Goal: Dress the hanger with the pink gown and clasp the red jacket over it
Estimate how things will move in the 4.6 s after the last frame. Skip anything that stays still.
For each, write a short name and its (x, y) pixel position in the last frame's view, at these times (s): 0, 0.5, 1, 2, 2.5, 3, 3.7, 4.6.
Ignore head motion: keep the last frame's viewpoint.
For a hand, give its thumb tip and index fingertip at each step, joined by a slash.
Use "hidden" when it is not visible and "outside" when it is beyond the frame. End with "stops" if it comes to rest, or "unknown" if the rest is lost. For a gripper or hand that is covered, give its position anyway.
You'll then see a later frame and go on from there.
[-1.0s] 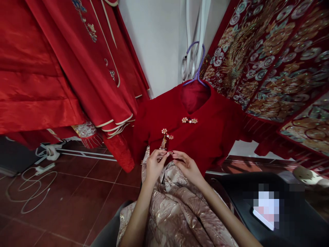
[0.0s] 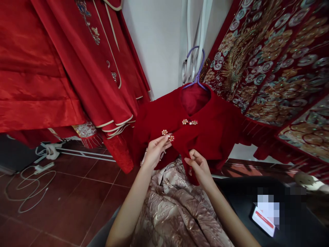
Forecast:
red velvet jacket: (187, 134) (187, 134) (192, 135) (192, 109) (193, 113) (153, 158) stops
pink brocade gown: (175, 206) (175, 206) (175, 206) (175, 206) (175, 206) (175, 206) (187, 194) (189, 200)
left hand: (169, 137)/(172, 135) (175, 133)/(178, 141) (192, 125)/(192, 123) (159, 121)/(155, 105) (143, 105)/(145, 104) (154, 137)/(154, 135) (157, 105)/(159, 104) (174, 121)/(177, 125)
right hand: (185, 157)/(192, 161) (185, 159)/(192, 163) (206, 157)/(207, 172) (217, 130)/(230, 110) (242, 108)/(238, 110) (217, 135)/(218, 135) (232, 105)/(231, 103) (251, 138)/(250, 138)

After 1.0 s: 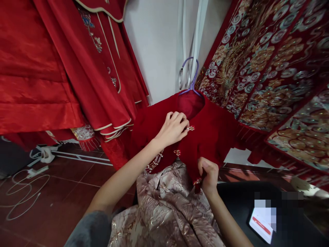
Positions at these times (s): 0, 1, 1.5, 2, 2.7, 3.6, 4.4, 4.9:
red velvet jacket: (187, 139) (187, 115) (188, 118) (150, 162) stops
pink brocade gown: (172, 206) (172, 206) (172, 206) (172, 206) (177, 193) (181, 200) (182, 198) (183, 198)
left hand: (188, 129)/(188, 128) (157, 125)/(152, 110) (141, 109)/(143, 108) (152, 141)/(151, 139) (154, 109)/(156, 108) (170, 125)/(174, 129) (162, 112)/(162, 118) (162, 113)/(162, 118)
right hand: (200, 160)/(202, 175) (211, 135)/(223, 116) (235, 114)/(231, 115) (213, 140)/(214, 139) (225, 110)/(225, 109) (243, 142)/(243, 143) (246, 134)/(244, 136) (247, 125)/(244, 126)

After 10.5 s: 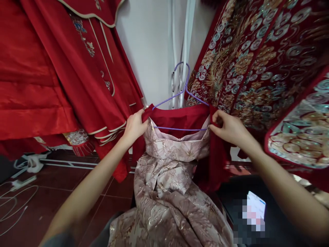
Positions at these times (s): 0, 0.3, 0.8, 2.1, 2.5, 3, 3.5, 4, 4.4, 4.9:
red velvet jacket: (180, 119) (188, 116) (184, 147) (182, 140) stops
left hand: (147, 118)/(147, 115) (169, 122)/(170, 118) (177, 134)/(176, 135) (178, 127)/(179, 126) (180, 131)/(180, 126) (180, 130)/(180, 126) (180, 129)/(181, 126) (180, 128)/(182, 126) (175, 135)/(178, 134) (169, 148)/(171, 153)
right hand: (211, 127)/(214, 123) (185, 132)/(190, 131) (185, 136)/(184, 132) (185, 129)/(182, 126) (183, 128)/(182, 125) (183, 126)/(181, 123) (183, 126)/(181, 123) (184, 125)/(184, 122) (185, 151)/(191, 144) (182, 157)/(184, 155)

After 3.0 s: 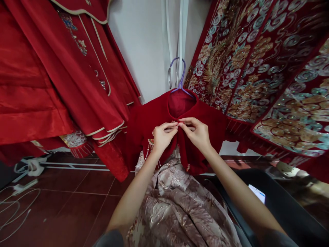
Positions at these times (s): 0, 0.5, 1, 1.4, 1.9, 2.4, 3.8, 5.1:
red velvet jacket: (181, 139) (181, 139) (181, 138) (181, 137) (181, 137) (177, 134) (178, 133) (179, 138)
left hand: (178, 127)/(179, 123) (179, 127)/(180, 124) (178, 125)/(180, 123) (174, 133)/(177, 131) (169, 146)/(171, 151) (164, 144)/(159, 139) (160, 142)/(157, 137) (167, 163)/(158, 149)
right hand: (181, 124)/(180, 121) (182, 123)/(180, 120) (182, 122)/(183, 119) (185, 148)/(191, 141) (182, 155)/(184, 152) (167, 151)/(178, 145) (163, 140)/(161, 137) (175, 162)/(175, 159)

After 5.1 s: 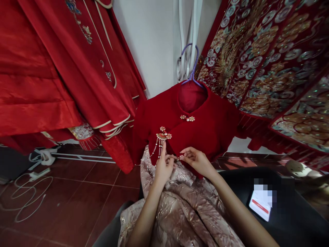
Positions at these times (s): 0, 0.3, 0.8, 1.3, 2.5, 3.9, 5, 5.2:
red velvet jacket: (186, 133) (186, 133) (186, 133) (186, 132) (186, 132) (186, 131) (191, 132) (194, 132)
left hand: (174, 158)/(164, 143) (163, 152)/(154, 143) (167, 150)/(164, 148) (167, 150)/(166, 147) (166, 154)/(168, 149) (167, 135)/(168, 133) (188, 127)/(189, 124) (192, 121)/(189, 118)
right hand: (181, 157)/(182, 154) (183, 156)/(183, 153) (179, 160)/(172, 153) (173, 148)/(169, 139) (173, 154)/(175, 151) (185, 160)/(189, 159) (201, 175)/(201, 172) (205, 176)/(206, 173)

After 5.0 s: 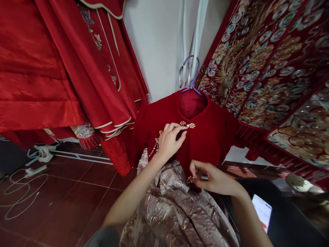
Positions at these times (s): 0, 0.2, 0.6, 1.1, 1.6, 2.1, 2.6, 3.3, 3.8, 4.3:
red velvet jacket: (189, 137) (192, 138) (193, 137) (192, 138) (190, 136) (185, 113) (187, 112) (149, 157) stops
pink brocade gown: (174, 206) (174, 206) (174, 206) (174, 206) (174, 206) (174, 206) (174, 206) (174, 206) (185, 184) (186, 185)
left hand: (186, 133)/(188, 130) (191, 127)/(188, 124) (188, 125)/(188, 124) (194, 127)/(190, 126) (187, 121)/(189, 123) (153, 120)/(155, 104) (144, 110)/(146, 111) (150, 124)/(152, 127) (156, 109)/(157, 108) (144, 109)/(145, 109)
right hand: (197, 181)/(197, 178) (201, 183)/(201, 180) (203, 183)/(205, 179) (198, 176)/(203, 176) (201, 150)/(202, 148) (202, 134)/(213, 117) (234, 114)/(228, 110) (227, 137)/(227, 131) (228, 113)/(226, 108) (241, 111)/(238, 112)

